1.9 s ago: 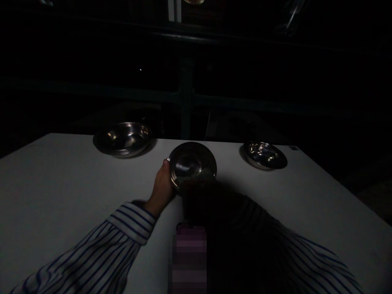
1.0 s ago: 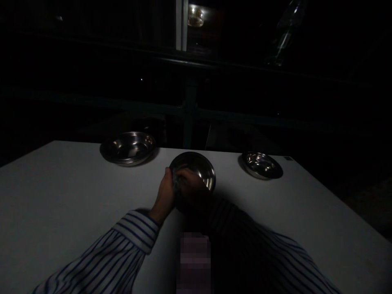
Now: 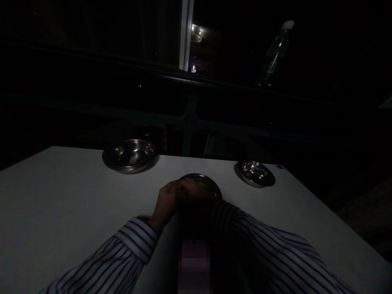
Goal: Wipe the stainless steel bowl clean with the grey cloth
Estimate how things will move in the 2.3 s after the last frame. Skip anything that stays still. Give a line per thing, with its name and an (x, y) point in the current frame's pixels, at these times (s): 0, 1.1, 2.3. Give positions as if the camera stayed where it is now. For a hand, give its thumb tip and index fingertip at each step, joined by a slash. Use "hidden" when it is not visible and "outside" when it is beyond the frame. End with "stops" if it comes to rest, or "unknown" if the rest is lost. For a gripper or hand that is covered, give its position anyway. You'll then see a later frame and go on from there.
grey cloth: (183, 196) hidden (200, 184)
left hand: (179, 182)/(184, 183) (175, 181)/(181, 180) (201, 174)/(197, 157)
right hand: (180, 193)/(177, 192) (195, 198)/(193, 198) (200, 171)/(196, 165)

